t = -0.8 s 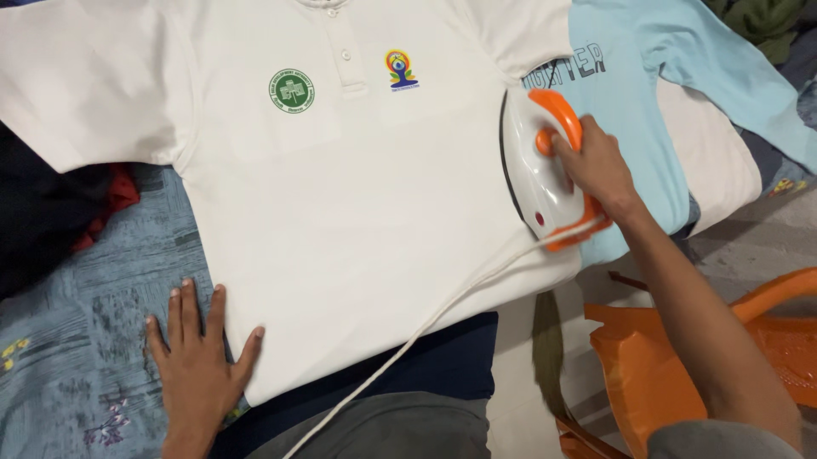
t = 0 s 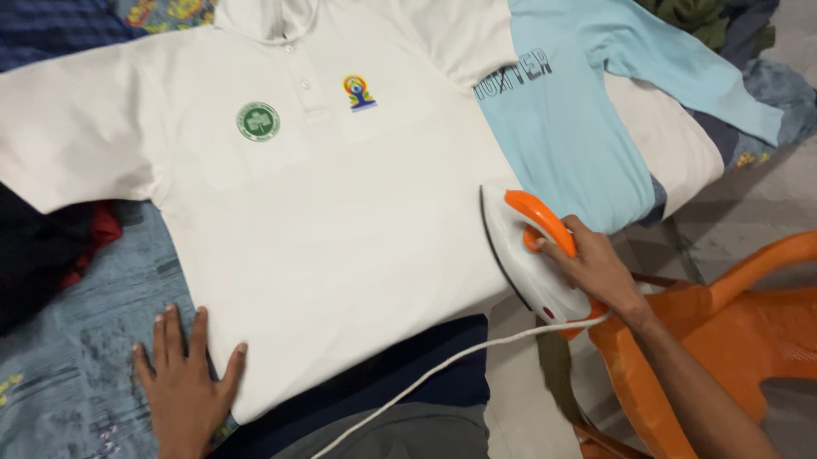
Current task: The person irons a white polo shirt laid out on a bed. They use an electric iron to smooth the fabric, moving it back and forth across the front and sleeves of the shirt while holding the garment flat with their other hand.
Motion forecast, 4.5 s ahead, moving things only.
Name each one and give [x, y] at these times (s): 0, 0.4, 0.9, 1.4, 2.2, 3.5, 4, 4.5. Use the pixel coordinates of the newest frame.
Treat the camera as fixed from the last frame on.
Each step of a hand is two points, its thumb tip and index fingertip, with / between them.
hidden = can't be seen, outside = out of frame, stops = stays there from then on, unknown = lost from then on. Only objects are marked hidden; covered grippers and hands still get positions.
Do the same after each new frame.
white and orange electric iron: [539, 258] [450, 170] [400, 64] [381, 50] [283, 129] [466, 101] [465, 40] [481, 40]
right hand: [538, 243]/[550, 242] [435, 138]/[461, 130] [390, 30]/[409, 26] [373, 6]/outside [253, 98]/[276, 87] [461, 68]/[482, 67] outside/[473, 2] [484, 3]/outside

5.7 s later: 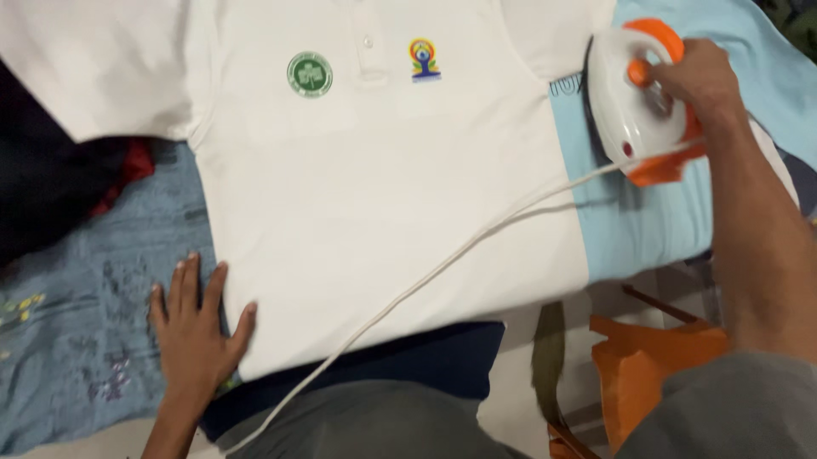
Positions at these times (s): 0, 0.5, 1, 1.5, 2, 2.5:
white and orange electric iron: [641, 99] [641, 216] [428, 197] [424, 355] [104, 260] [38, 266]
left hand: [251, 308]/[221, 268] [372, 364]/[391, 337] [315, 456]/[309, 422] [300, 375]/[278, 355] [346, 441]/[335, 398] outside/[227, 455]
right hand: [649, 71]/[667, 70] [657, 206]/[672, 194] [429, 188]/[423, 168] [439, 383]/[417, 345] [134, 309]/[141, 293] [43, 321]/[50, 308]

